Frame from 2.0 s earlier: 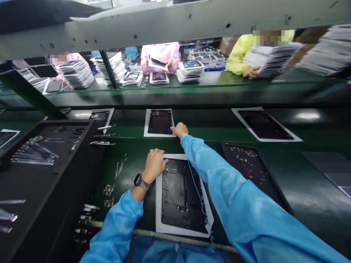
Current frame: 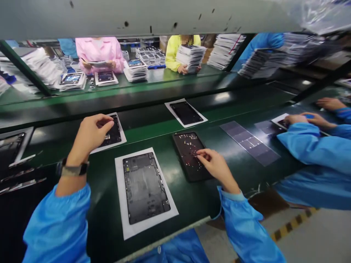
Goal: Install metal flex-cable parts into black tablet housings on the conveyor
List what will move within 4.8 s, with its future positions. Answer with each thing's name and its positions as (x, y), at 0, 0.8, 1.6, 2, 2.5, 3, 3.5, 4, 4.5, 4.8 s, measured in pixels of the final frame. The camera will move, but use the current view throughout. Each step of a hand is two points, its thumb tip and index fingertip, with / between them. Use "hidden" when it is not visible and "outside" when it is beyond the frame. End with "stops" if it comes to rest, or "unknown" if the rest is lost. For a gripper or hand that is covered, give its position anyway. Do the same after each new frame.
flex cable with metal connector: hidden hidden hidden hidden hidden hidden (64, 221) (121, 228) (146, 218) (145, 222)
left hand: (112, 123)/(112, 122) (92, 253)/(92, 246) (94, 244)/(95, 238) (158, 204)/(159, 199) (154, 201)/(155, 203) (135, 216)/(137, 213) (59, 239)/(57, 234) (101, 220)/(105, 208) (141, 195)/(142, 196) (143, 197)/(146, 196)
right hand: (198, 156)/(195, 154) (190, 149)/(191, 152) (192, 152)/(191, 149) (178, 183)/(174, 174) (153, 202)/(150, 196) (143, 195)/(146, 193) (143, 182)/(147, 180) (142, 196)/(147, 195) (145, 195)/(148, 197) (147, 199)/(149, 201)

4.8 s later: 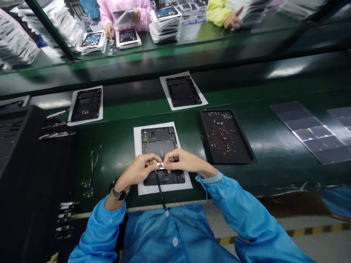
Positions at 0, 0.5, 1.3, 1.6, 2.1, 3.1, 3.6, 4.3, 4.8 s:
flex cable with metal connector: (160, 186) (153, 185) (152, 185) (151, 184) (155, 143) (174, 156) stops
left hand: (159, 165)/(163, 165) (158, 165)/(162, 167) (159, 167)/(161, 168) (158, 166)/(161, 167) (137, 147)/(134, 142) (171, 172)/(165, 169) stops
right hand: (164, 168)/(165, 170) (165, 171)/(165, 172) (162, 171)/(162, 172) (161, 169)/(161, 170) (178, 165)/(177, 164) (171, 173)/(172, 175) stops

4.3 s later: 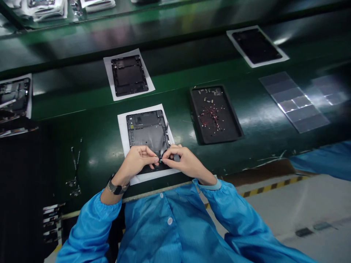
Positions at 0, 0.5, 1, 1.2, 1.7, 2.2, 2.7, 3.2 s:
black tablet housing on white sheet: (148, 137) (148, 137) (148, 137) (148, 137) (148, 137) (150, 150) (125, 112) (104, 80)
black tablet housing on white sheet: (129, 75) (129, 75) (129, 75) (129, 75) (129, 75) (91, 82) (90, 56) (155, 139)
flex cable with metal connector: (164, 140) (165, 140) (166, 140) (167, 140) (55, 85) stops
left hand: (160, 159)/(155, 158) (161, 159)/(155, 158) (162, 161)/(156, 159) (162, 160)/(156, 159) (141, 152)/(142, 156) (132, 115)/(130, 116) unknown
right hand: (162, 160)/(163, 162) (161, 160)/(163, 162) (162, 161)/(163, 163) (161, 161)/(162, 163) (135, 97)/(138, 99) (115, 84)/(121, 83) (129, 72)/(136, 83) (172, 154)/(173, 160)

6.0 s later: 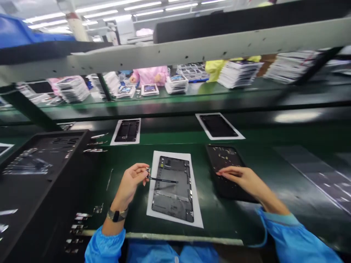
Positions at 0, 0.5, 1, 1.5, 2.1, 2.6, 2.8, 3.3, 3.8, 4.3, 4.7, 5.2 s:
flex cable with metal connector: (161, 180) (174, 184) (176, 187) (175, 195) (172, 201) (171, 202) (171, 203) (170, 204) (170, 203) (169, 206) (160, 170) (183, 177)
left hand: (150, 172)/(148, 167) (167, 170)/(167, 166) (171, 169)/(170, 167) (173, 176)/(175, 174) (173, 180)/(174, 178) (173, 182)/(175, 180) (173, 183)/(175, 181) (173, 185)/(176, 184) (174, 186)/(175, 184) (174, 187)/(176, 186) (152, 162)/(151, 152) (178, 188)/(175, 183)
right hand: (217, 171)/(218, 174) (197, 168)/(198, 168) (184, 168)/(184, 170) (177, 178)/(177, 181) (176, 180)/(176, 184) (177, 183)/(177, 188) (178, 183)/(176, 187) (177, 187)/(177, 191) (175, 186)/(176, 190) (175, 189)/(175, 190) (183, 198)/(183, 197) (186, 199)/(186, 203)

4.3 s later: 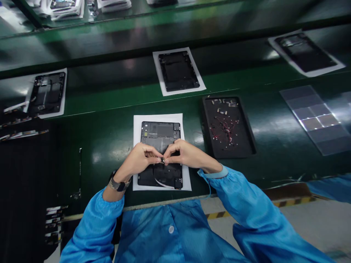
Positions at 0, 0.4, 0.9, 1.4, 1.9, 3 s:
flex cable with metal connector: (157, 178) (140, 146) (171, 147) (180, 150) (184, 153) (180, 154)
left hand: (161, 160)/(163, 159) (125, 141)/(122, 124) (166, 162)/(162, 156) (171, 168)/(173, 168) (171, 167)/(173, 168) (172, 171)/(173, 171)
right hand: (162, 162)/(162, 163) (172, 169)/(172, 167) (175, 169)/(175, 173) (177, 171)/(178, 175) stops

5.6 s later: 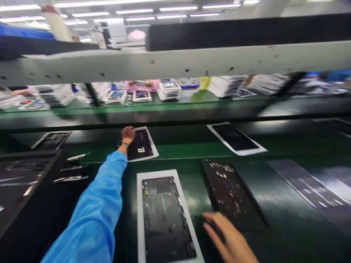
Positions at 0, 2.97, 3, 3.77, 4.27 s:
black tablet housing on white sheet: (140, 144) (114, 146) stops
flex cable with metal connector: hidden (82, 239) (86, 235) (175, 261) (172, 252)
left hand: (136, 130)/(136, 129) outside/(71, 260) outside/(72, 258) (166, 231)/(165, 223) (171, 223)/(170, 222)

